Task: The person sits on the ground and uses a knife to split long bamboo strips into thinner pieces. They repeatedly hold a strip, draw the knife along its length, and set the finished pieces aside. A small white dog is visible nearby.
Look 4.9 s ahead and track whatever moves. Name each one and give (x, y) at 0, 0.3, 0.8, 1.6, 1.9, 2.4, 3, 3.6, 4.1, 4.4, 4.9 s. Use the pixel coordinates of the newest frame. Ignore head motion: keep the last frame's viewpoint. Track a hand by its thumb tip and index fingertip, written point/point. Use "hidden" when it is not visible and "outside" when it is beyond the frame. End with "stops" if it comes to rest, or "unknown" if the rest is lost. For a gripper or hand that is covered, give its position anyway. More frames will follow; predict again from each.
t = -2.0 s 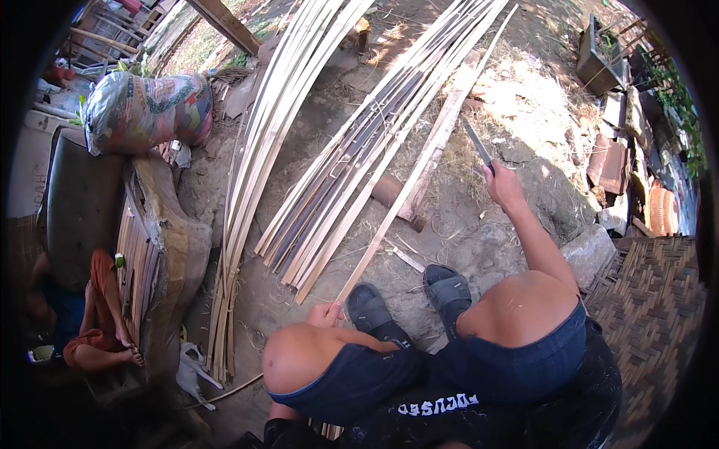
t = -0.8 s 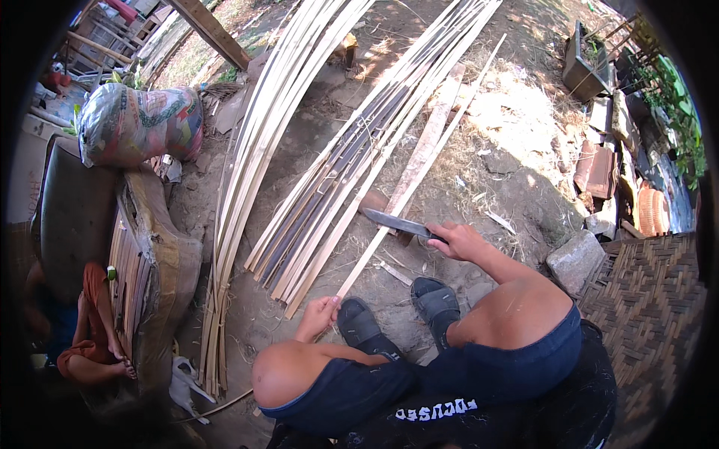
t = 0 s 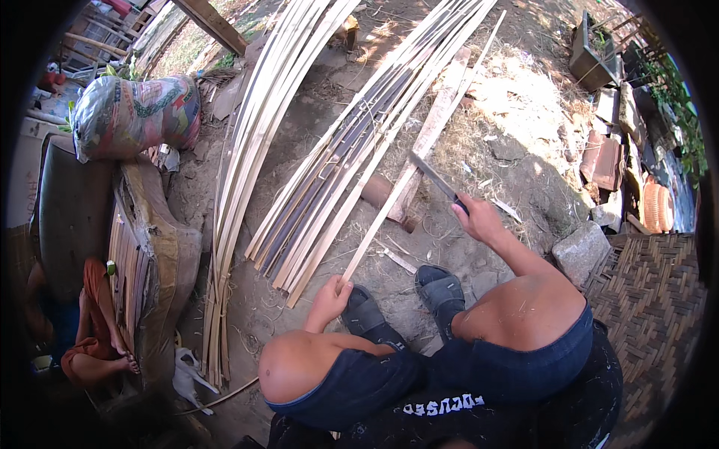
large knife with black handle: (439, 182) (477, 150) (429, 173) (431, 188) (441, 176) (383, 254) (431, 190) (456, 161) (462, 150) (478, 152) (432, 184)
long bamboo strip: (391, 202) (394, 204) (387, 208) (389, 221) (387, 219) (376, 229) (379, 228) (379, 232) (369, 241) (360, 253) (360, 261)
left hand: (349, 283)/(344, 286) (345, 277)/(342, 282) (347, 272)/(347, 285) (347, 279)/(353, 291) (347, 277)/(353, 286) (357, 271)/(355, 277) (340, 295)/(344, 314) (345, 283)/(350, 296) (332, 296)/(335, 307) (340, 289)/(336, 289) (340, 285)/(343, 303)
right hand: (455, 208)/(459, 195) (486, 174)/(491, 169) (444, 197)/(447, 185) (441, 219)/(443, 206) (455, 199)/(458, 186) (417, 269)/(417, 255) (446, 217)/(449, 203) (472, 182)/(474, 170) (471, 182)/(474, 177) (486, 174)/(491, 171) (448, 209)/(451, 198)

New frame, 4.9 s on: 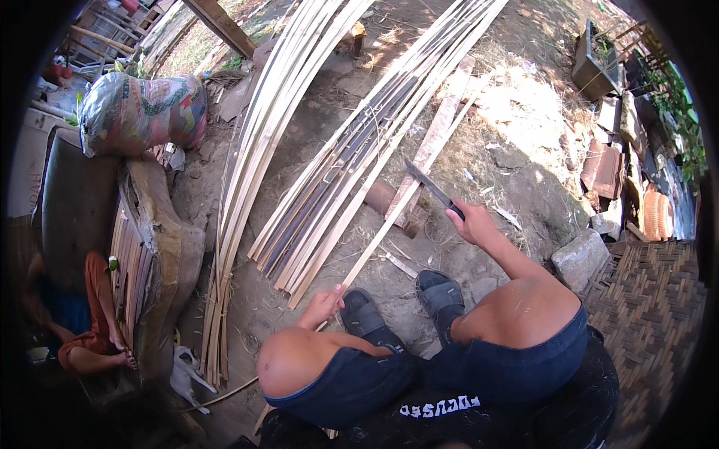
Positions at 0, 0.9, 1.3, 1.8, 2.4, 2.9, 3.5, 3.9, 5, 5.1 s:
large knife with black handle: (434, 189) (402, 213) (386, 240) (481, 156) (474, 141) (452, 155) (400, 220) (455, 171) (398, 225) (396, 233)
long bamboo strip: (361, 264) (354, 263) (358, 257) (352, 268) (352, 270) (331, 296) (348, 271) (330, 295) (346, 270) (346, 275)
left hand: (340, 287)/(343, 305) (332, 292)/(333, 304) (351, 270)/(355, 278) (345, 279)/(352, 290) (349, 276)/(351, 283) (324, 303)/(327, 320) (341, 274)/(345, 289) (326, 304)/(328, 317) (344, 267)/(346, 288) (343, 273)/(345, 293)
right hand: (449, 214)/(452, 203) (434, 230)/(436, 217) (421, 253)/(423, 238) (485, 179)/(490, 175) (479, 164)/(484, 161) (468, 185)/(472, 170) (445, 216)/(448, 205) (467, 193)/(471, 184) (432, 233)/(433, 220) (428, 251)/(427, 235)

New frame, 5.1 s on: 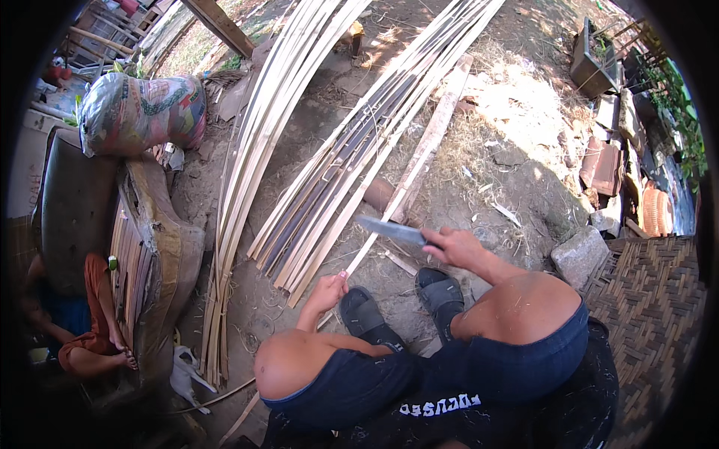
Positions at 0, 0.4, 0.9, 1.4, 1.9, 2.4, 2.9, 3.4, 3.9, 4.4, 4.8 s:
large knife with black handle: (397, 231) (439, 179) (421, 199) (424, 202) (407, 229) (439, 185) (441, 181) (451, 174) (402, 239) (455, 190) (459, 192)
long bamboo strip: (347, 273) (340, 284) (345, 275) (363, 265) (353, 268) (346, 275) (361, 267) (356, 270) (358, 270) (257, 351) (187, 352)
left hand: (344, 271)/(346, 291) (335, 278)/(337, 299) (349, 275)/(344, 281) (363, 267)/(362, 277) (350, 265)/(353, 282) (345, 273)/(347, 288) (360, 265)/(362, 276) (356, 268)/(356, 280) (357, 265)/(359, 284) (346, 240)/(361, 253) (342, 206)/(330, 212)
right hand: (429, 249)/(427, 234) (451, 199)/(455, 189) (439, 225)/(441, 212) (445, 226)/(447, 212) (436, 250)/(439, 235) (453, 216)/(457, 203) (457, 207)/(461, 198) (458, 203)/(462, 198) (434, 255)/(434, 241) (463, 204)/(463, 196) (460, 199)/(460, 196)

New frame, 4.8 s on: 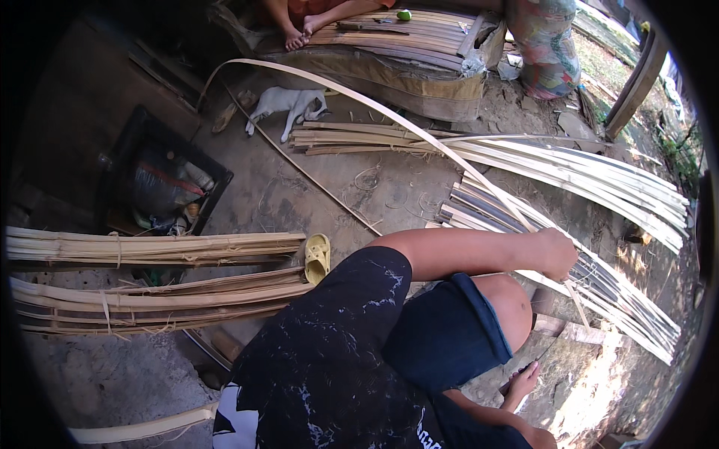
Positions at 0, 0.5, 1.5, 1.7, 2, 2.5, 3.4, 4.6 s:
large knife with black handle: (539, 359) (537, 354) (531, 343) (532, 340) (527, 345) (512, 310) (524, 319) (465, 300)
long bamboo strip: (416, 130) (346, 174) (325, 181) stops
long bamboo strip: hidden hidden hidden hidden (586, 279) (633, 282) (575, 342) (578, 336)
left hand: (562, 280)/(553, 267) (377, 200)/(373, 191) (515, 311)/(525, 291) (507, 262)/(509, 253) (525, 238)/(525, 228) (601, 257)/(590, 256) (570, 338)/(570, 334) (574, 334)/(570, 333)
right hand: (536, 362)/(534, 360) (530, 365)/(529, 361) (512, 359)/(510, 353) (513, 356)/(511, 350) (512, 356)/(510, 350) (490, 343)/(508, 335) (506, 350)/(502, 347) (482, 343)/(487, 331)

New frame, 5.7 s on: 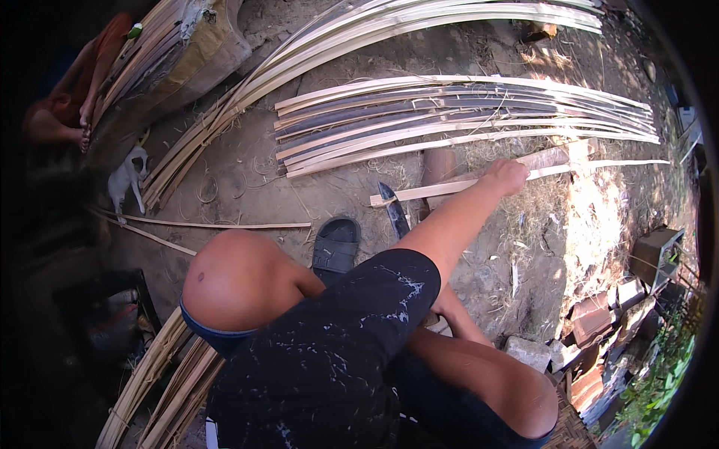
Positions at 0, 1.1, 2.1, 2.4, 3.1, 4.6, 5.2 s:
large knife with black handle: (397, 216) (391, 217) (416, 208) (450, 199) (451, 198) (498, 201) (537, 214)
long bamboo strip: (532, 174) (532, 174) (513, 176) (496, 178) (492, 181) (444, 178) (455, 184)
left hand: (521, 181)/(521, 185) (522, 179)/(518, 181) (361, 204)/(353, 220) (352, 202)/(342, 217) (363, 206)/(356, 204) (299, 211)/(291, 222) (312, 211)/(305, 219)
right hand: (420, 266)/(427, 246) (417, 267)/(419, 259) (435, 252)/(448, 234) (459, 242)/(470, 229) (452, 235)/(461, 221) (490, 233)/(499, 222) (525, 238)/(528, 236)

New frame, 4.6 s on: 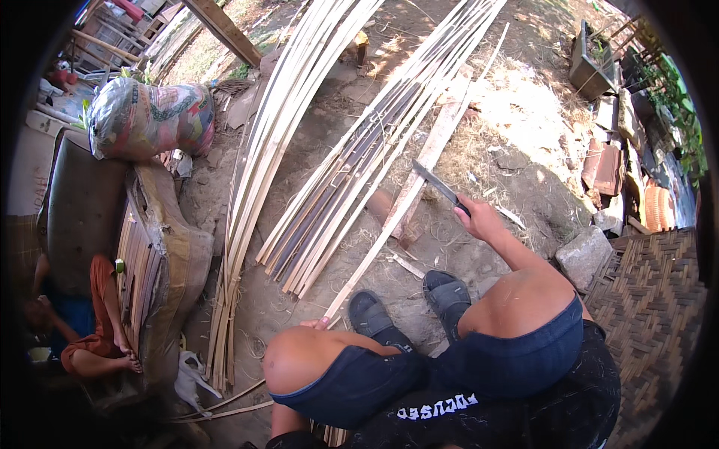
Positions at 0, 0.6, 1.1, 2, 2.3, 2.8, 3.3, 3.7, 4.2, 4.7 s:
large knife with black handle: (440, 186) (477, 162) (485, 157) (406, 221) (397, 241) (397, 247) (437, 193) (428, 201) (460, 171) (488, 148)
long bamboo strip: (400, 209) (409, 205) (405, 208) (403, 211) (393, 226) (392, 225) (389, 241) (383, 252) (369, 264) (369, 259)
left hand: (327, 312)/(330, 324) (334, 305)/(335, 315) (345, 303)/(337, 308) (346, 301)/(349, 317) (346, 290)/(352, 305) (352, 297)/(354, 307) (343, 300)/(348, 313) (349, 294)/(353, 306) (335, 308)/(337, 314) (330, 311)/(331, 320)
right hand: (456, 211)/(456, 197) (486, 186)/(489, 182) (490, 178)/(494, 174) (455, 210)/(454, 197) (434, 239)/(431, 224) (434, 253)/(433, 239) (454, 216)/(453, 204) (447, 222)/(446, 207) (474, 196)/(477, 185) (496, 172)/(499, 169)

